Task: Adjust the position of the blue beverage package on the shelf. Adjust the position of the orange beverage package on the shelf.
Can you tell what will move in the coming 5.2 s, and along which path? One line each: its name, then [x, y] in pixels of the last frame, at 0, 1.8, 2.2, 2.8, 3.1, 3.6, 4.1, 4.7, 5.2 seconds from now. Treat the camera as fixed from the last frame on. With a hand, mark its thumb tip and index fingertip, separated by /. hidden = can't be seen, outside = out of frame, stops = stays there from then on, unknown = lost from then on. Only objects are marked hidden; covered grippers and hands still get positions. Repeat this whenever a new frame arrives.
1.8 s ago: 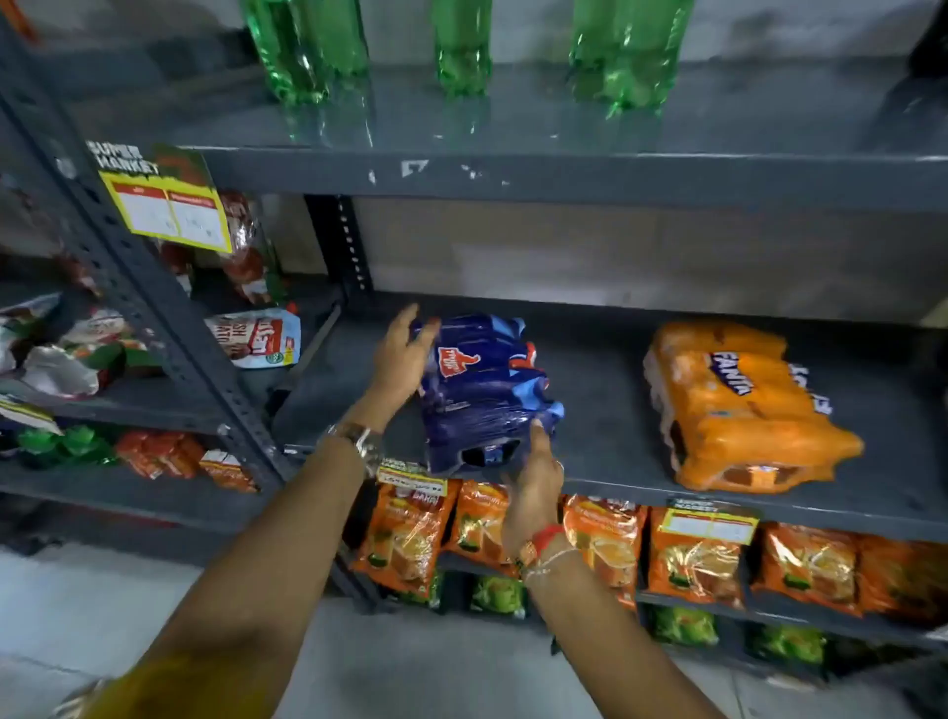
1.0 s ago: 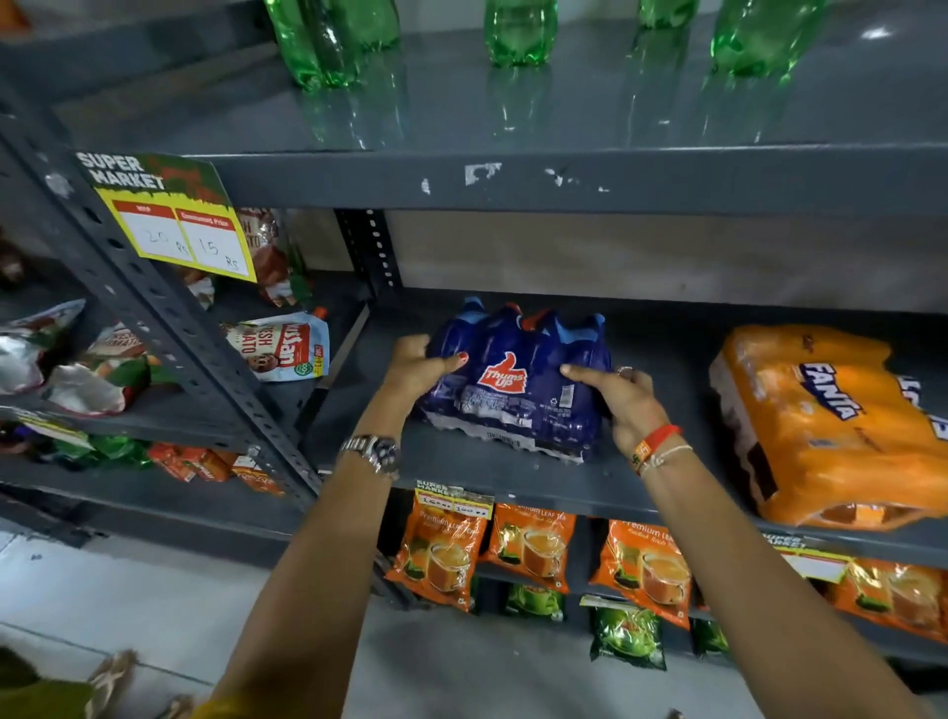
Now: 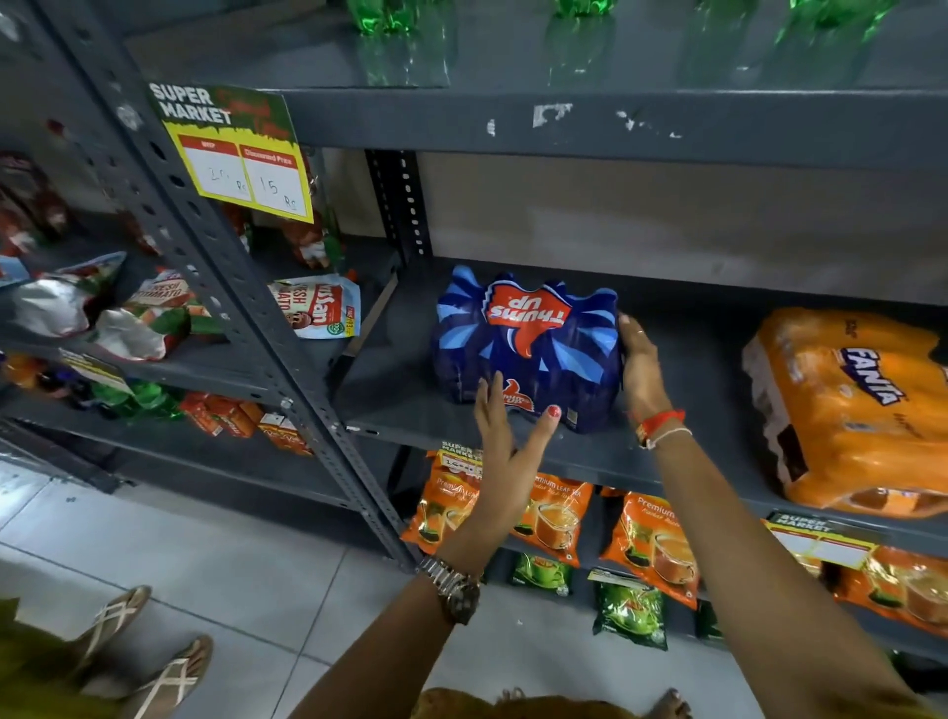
blue Thums Up bottle pack: [527, 347] [492, 336] stops
orange Fanta bottle pack: [856, 409] hidden [856, 398] [835, 361] [844, 366] [880, 367] [852, 365] [845, 380] [846, 383]
left hand: [560, 412]/[502, 368] [612, 347]/[602, 306] [794, 328]/[775, 337] [782, 404]/[731, 373] [785, 423]/[730, 392] [943, 405]/[826, 352] [804, 408]/[772, 400] [771, 397]/[730, 370] outside

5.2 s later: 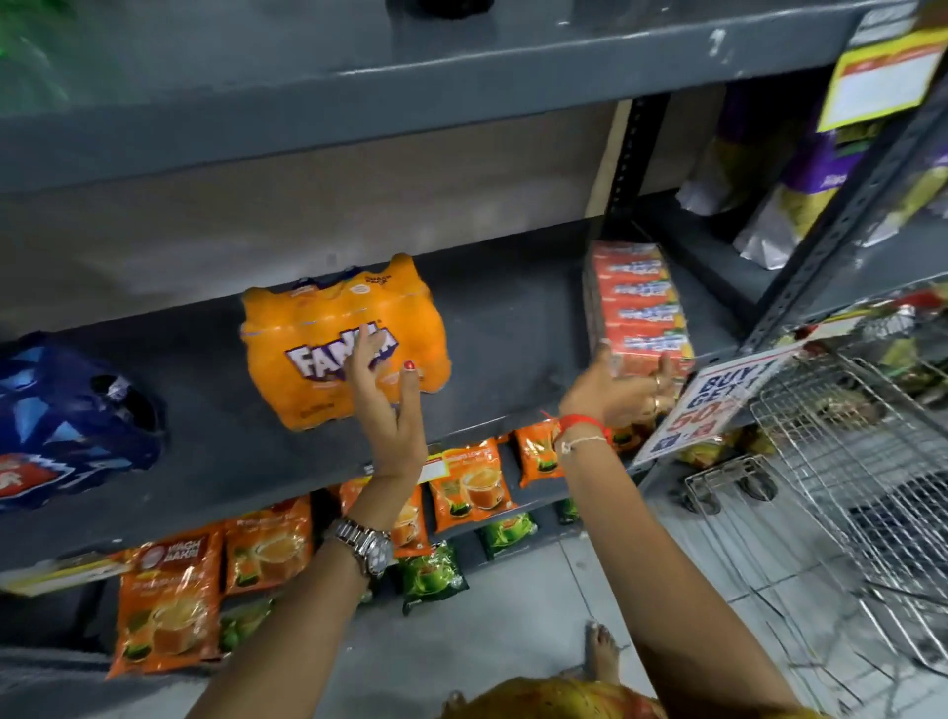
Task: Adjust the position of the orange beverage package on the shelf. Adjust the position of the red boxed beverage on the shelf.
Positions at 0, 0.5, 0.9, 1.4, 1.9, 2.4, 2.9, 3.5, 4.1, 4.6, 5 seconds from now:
red Maaza carton pack: [637, 308] [621, 303] [571, 303] [568, 311] [569, 315] [581, 304] [569, 303] [607, 311] [618, 327] [619, 328] [650, 321]
left hand: [399, 365]/[360, 328] [566, 294]/[537, 281] [538, 296]/[515, 301] [557, 354]/[526, 347] [600, 352]/[563, 337] [576, 284]/[574, 270] [552, 305]/[549, 320] [577, 306]/[587, 322] [586, 325]/[603, 340] [563, 338]/[558, 337] [256, 409]/[234, 408]
right hand: [566, 372]/[556, 379] [647, 337]/[659, 322] [658, 304]/[651, 291] [654, 324]/[661, 272] [674, 277]/[667, 259] [588, 387]/[578, 346] [649, 244]/[665, 237] [708, 275]/[705, 274] [730, 294]/[732, 289] [749, 307]/[756, 304] [465, 350]/[467, 338]

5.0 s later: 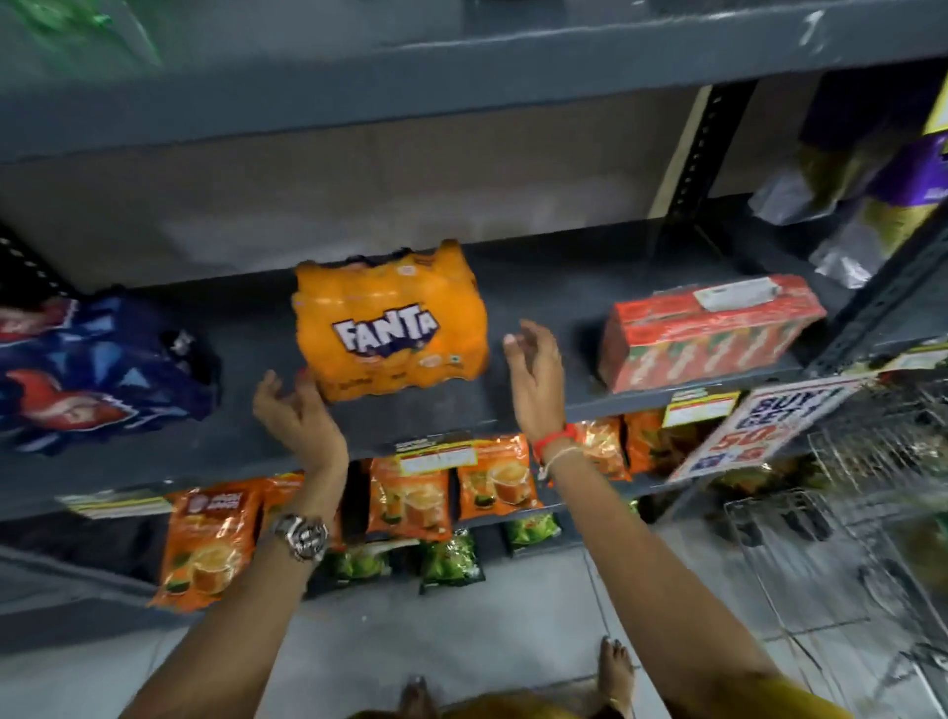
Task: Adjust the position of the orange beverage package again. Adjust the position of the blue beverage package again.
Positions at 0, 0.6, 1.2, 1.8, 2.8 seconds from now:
blue Thums Up bottle pack: [96, 371] [96, 371] [96, 371] [96, 371] [179, 381]
orange Fanta bottle pack: [391, 322] [386, 340] [380, 357] stops
left hand: [302, 375]/[282, 372] [304, 363]/[307, 359] [290, 379]/[297, 373] [57, 478]/[47, 468] outside
right hand: [507, 340]/[510, 328] [459, 333]/[465, 329] [456, 353]/[464, 343] [258, 438]/[284, 459] [108, 410]/[139, 398]

